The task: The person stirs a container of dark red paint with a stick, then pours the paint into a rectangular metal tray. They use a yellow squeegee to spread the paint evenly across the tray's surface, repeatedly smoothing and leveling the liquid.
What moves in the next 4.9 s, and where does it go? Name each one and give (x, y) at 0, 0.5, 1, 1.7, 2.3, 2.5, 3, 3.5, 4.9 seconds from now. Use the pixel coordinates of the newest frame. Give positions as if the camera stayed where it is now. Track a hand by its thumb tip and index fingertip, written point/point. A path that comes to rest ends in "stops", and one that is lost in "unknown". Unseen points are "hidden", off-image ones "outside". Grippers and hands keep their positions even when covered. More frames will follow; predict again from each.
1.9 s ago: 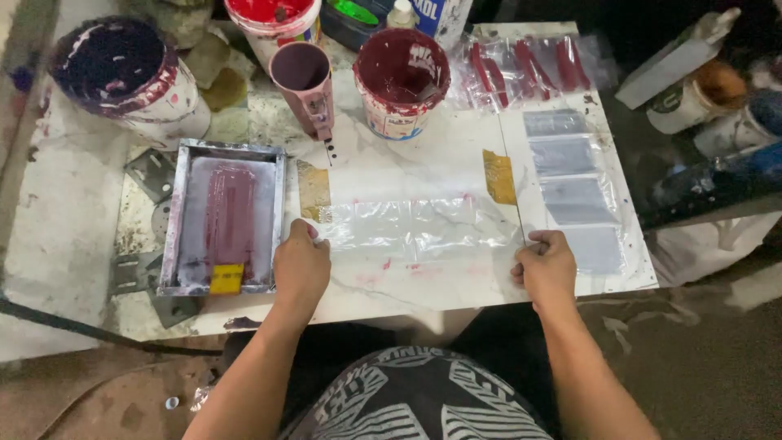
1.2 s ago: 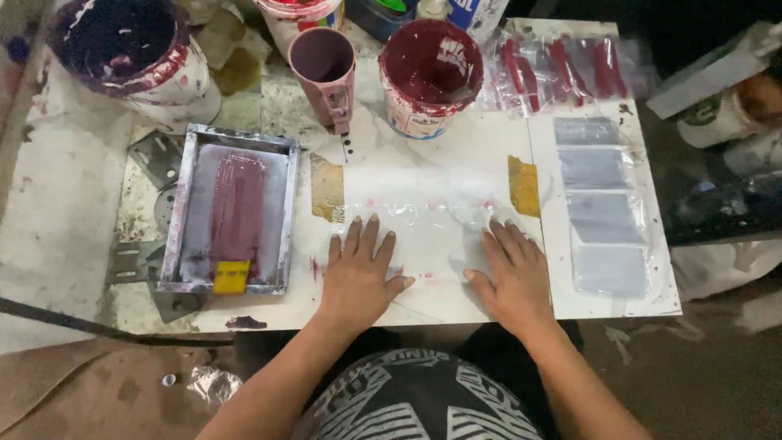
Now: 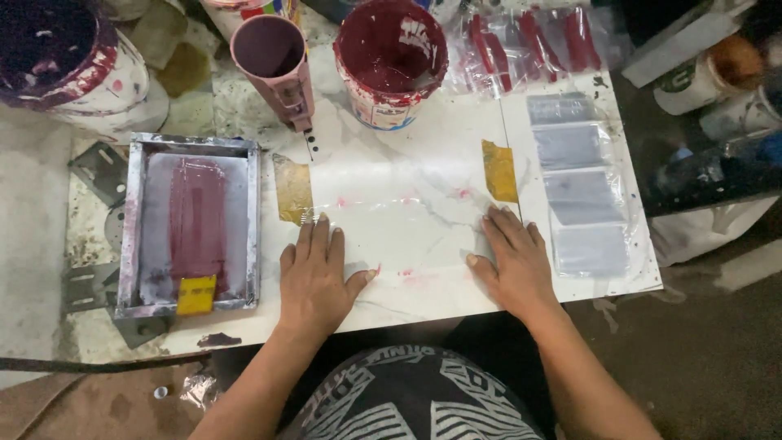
left hand: (375, 272)/(339, 233) (369, 271)/(334, 234) (362, 268)/(331, 235) (346, 263)/(330, 232) (355, 265)/(325, 232) (357, 266)/(327, 232) (353, 273)/(327, 248) (273, 247)/(240, 238) (353, 201)/(327, 182)
right hand: (471, 255)/(484, 222) (477, 249)/(493, 214) (476, 248)/(491, 215) (481, 249)/(497, 214) (482, 256)/(495, 225) (481, 256)/(497, 224) (481, 261)/(492, 234) (483, 265)/(493, 239) (458, 224)/(465, 183)

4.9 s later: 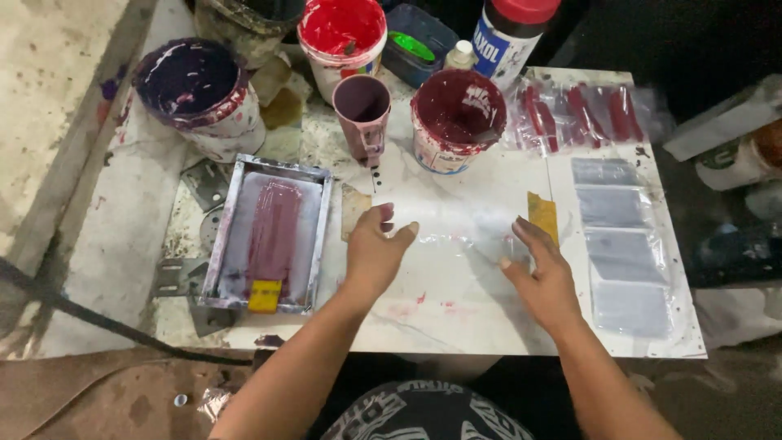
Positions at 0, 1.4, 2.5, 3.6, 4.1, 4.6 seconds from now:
rectangular metal screen frame: (269, 235) (275, 231) (451, 272) (519, 273) (520, 270) (494, 273)
yellow squeegee: (264, 296) (271, 295) (454, 341) (525, 340) (528, 339) (503, 340)
left hand: (415, 229)/(391, 210) (223, 232)/(215, 234) (408, 279)/(395, 284) (480, 271)/(467, 274) (484, 273)/(469, 272) (461, 281)/(441, 278)
right hand: (505, 261)/(515, 226) (455, 262)/(450, 243) (498, 317)/(510, 303) (569, 315)/(578, 300) (573, 308)/(580, 296) (557, 345)/(571, 331)

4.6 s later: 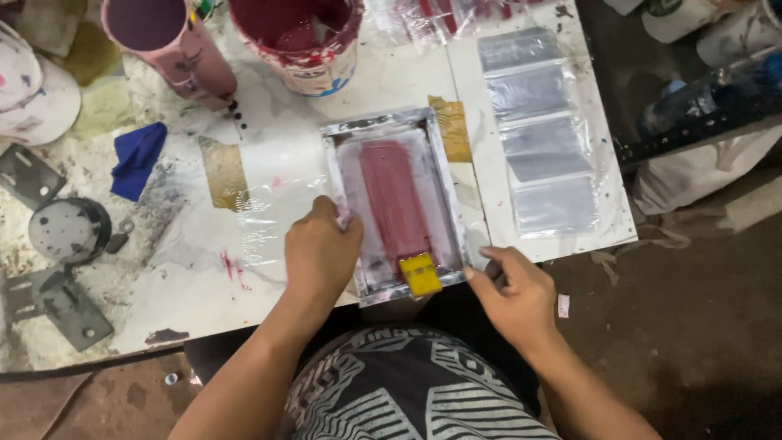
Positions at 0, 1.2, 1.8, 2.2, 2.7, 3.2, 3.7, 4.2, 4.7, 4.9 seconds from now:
rectangular metal screen frame: (396, 205) (415, 196) (422, 195) stops
yellow squeegee: (420, 275) (435, 268) (443, 265) (443, 267) (442, 266) (444, 265) (439, 269) (446, 271) (438, 271) (439, 270)
left hand: (356, 224)/(336, 226) (372, 216)/(354, 217) (380, 215)/(362, 216) (382, 216)/(364, 216) (379, 214)/(363, 216) (380, 214)/(365, 217) (375, 215)/(359, 217) (382, 211)/(365, 219) (373, 218)/(355, 220) (375, 216)/(358, 218)
right hand: (471, 270)/(482, 253) (485, 265)/(488, 253) (493, 261)/(495, 251) (492, 261)/(495, 251) (490, 264)/(494, 253) (495, 262)/(499, 251) (486, 266)/(490, 255) (494, 270)/(499, 251) (508, 240)/(491, 227) (507, 239)/(489, 230)

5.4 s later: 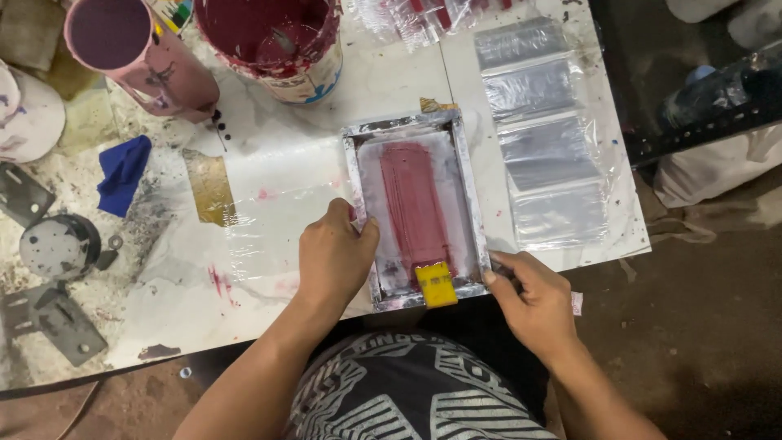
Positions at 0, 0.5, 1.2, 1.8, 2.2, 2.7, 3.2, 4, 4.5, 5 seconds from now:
left hand: (368, 228)/(355, 228) (369, 229)/(354, 229) (366, 224)/(356, 234) (317, 228)/(330, 221) (356, 282)/(354, 306) (359, 293)/(360, 301) (367, 300)/(366, 284) (361, 286)/(355, 259) (362, 285)/(360, 260) (362, 264)/(366, 252)
right hand: (488, 270)/(487, 256) (488, 268)/(488, 257) (486, 268)/(484, 256) (487, 271)/(487, 254) (486, 271)/(487, 255) (483, 269)/(484, 251) (484, 266)/(485, 250) (482, 266)/(485, 256) (482, 265)/(487, 255) (480, 264)/(480, 234)

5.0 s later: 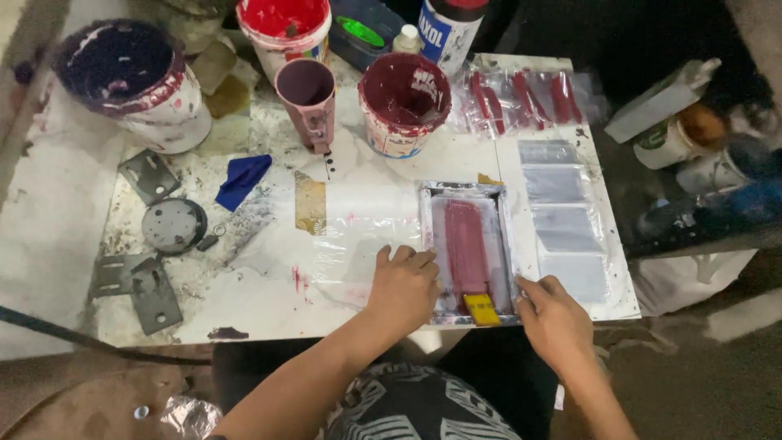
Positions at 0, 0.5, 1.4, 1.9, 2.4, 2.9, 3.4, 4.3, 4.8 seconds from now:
dark red paint container: (403, 104) (403, 104) (401, 89) (400, 87) (402, 88) (414, 105) (419, 112) stops
stirring stick: hidden hidden (431, 115) (430, 113) (415, 115) (424, 142) (427, 148) (426, 141) (428, 148)
left hand: (433, 280)/(434, 273) (385, 175)/(364, 161) (408, 162)/(375, 140) (400, 142)/(390, 138) (393, 131)/(388, 133) (409, 171)/(399, 160) (408, 177)/(400, 165) (397, 173)/(376, 129) (387, 157)/(387, 150)
right hand: (522, 299)/(520, 277) (471, 211)/(474, 184) (457, 126)/(467, 104) (441, 117)/(436, 102) (422, 111)/(418, 107) (440, 169)/(436, 161) (448, 180)/(442, 174) (447, 165)/(442, 160) (450, 181)/(445, 174)

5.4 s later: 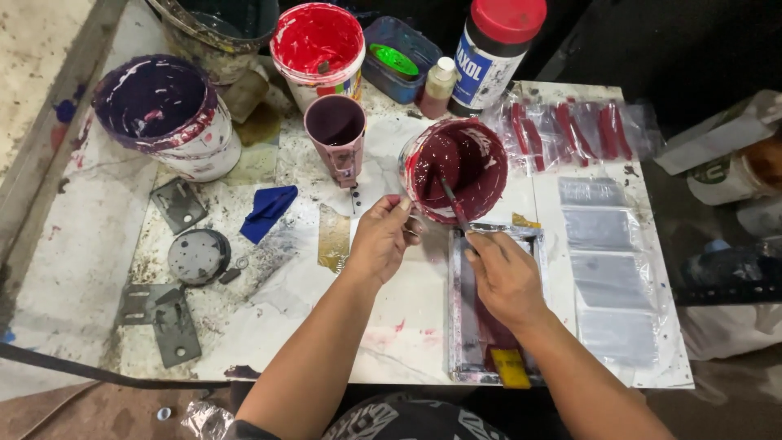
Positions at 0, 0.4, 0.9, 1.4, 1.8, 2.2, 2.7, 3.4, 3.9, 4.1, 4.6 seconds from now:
dark red paint container: (455, 170) (454, 171) (457, 170) (454, 172) (454, 179) (456, 182) stops
stirring stick: (455, 205) (455, 207) (455, 208) (452, 203) (476, 186) (470, 204) (489, 208) (479, 219) stops
left hand: (409, 203)/(408, 203) (416, 206)/(412, 204) (422, 211)/(414, 205) (418, 217)/(410, 208) (414, 223)/(411, 212) stops
right hand: (468, 249)/(468, 237) (469, 252)/(469, 238) (467, 253)/(468, 239) (462, 251)/(460, 233) (492, 218)/(482, 206) (491, 227)/(481, 216) (501, 227)/(499, 222) (499, 228)/(493, 227) (504, 226)/(497, 225) (499, 227)/(490, 226) (505, 228)/(498, 228)

